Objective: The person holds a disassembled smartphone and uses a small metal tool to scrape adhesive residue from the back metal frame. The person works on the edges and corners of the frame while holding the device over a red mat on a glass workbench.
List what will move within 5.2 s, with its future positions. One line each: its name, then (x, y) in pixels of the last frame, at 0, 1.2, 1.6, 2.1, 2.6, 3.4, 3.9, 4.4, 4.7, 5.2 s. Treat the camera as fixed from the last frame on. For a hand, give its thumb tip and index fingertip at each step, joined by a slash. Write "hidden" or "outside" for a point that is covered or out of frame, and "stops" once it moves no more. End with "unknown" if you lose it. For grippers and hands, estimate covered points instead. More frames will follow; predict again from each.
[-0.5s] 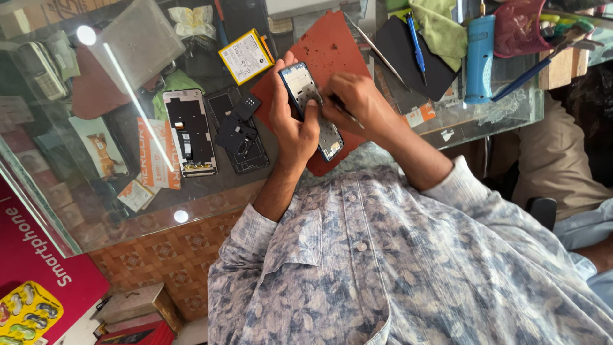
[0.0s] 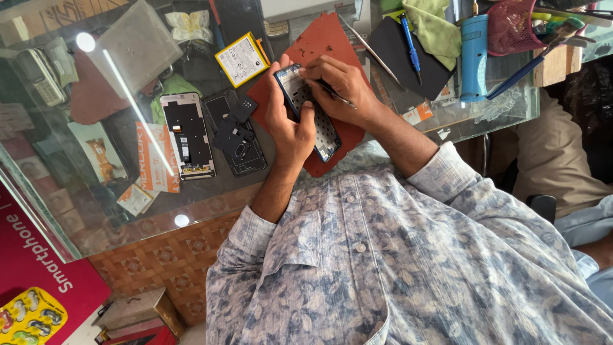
thin metal scraping tool: (332, 92) (331, 80) (336, 83) (331, 92) (329, 92) (333, 88) (360, 136) (372, 156) (360, 148) (361, 155)
left hand: (305, 104)/(276, 62) (305, 106)/(274, 62) (305, 105)/(274, 63) (304, 101)/(274, 63) (304, 103)/(274, 63) (304, 104)/(276, 62) (305, 104)/(274, 63) (305, 103)/(276, 62) (313, 114)/(282, 76) (308, 113)/(279, 74)
right hand: (311, 84)/(306, 76) (310, 76)/(310, 58) (315, 75)/(325, 72) (302, 84)/(306, 80) (304, 81)/(309, 77) (309, 77)/(317, 75) (338, 131)/(347, 129) (351, 149)/(357, 148) (344, 142)/(350, 139) (344, 150)/(351, 145)

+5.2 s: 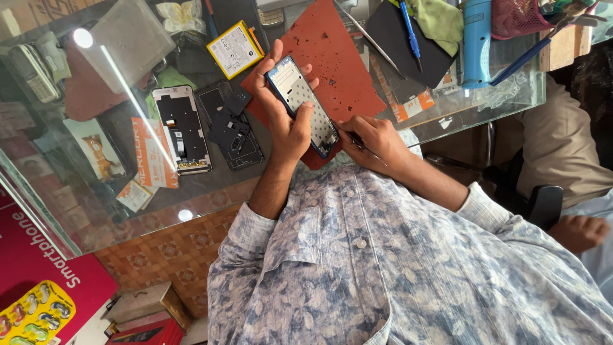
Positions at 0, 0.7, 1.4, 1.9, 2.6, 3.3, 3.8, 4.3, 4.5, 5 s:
blue smartphone frame with metal plate: (302, 105) (303, 108) (298, 126) (306, 130) stops
thin metal scraping tool: (362, 146) (367, 153) (364, 125) (365, 131) (362, 133) (363, 134) (363, 134) (362, 129) (362, 126) (367, 127)
left hand: (306, 103)/(274, 62) (306, 106)/(274, 72) (309, 120)/(276, 123) (332, 138)/(294, 140) (331, 142)/(292, 145) (327, 141)/(290, 146) (322, 137)/(283, 141) stops
right hand: (344, 141)/(351, 135) (348, 144)/(355, 140) (341, 112)/(349, 110) (343, 117)/(355, 115) (344, 120)/(354, 120) (343, 121)/(352, 119) (341, 118)/(352, 117) (340, 114)/(348, 112) (338, 114)/(348, 113) (341, 112)/(344, 109)

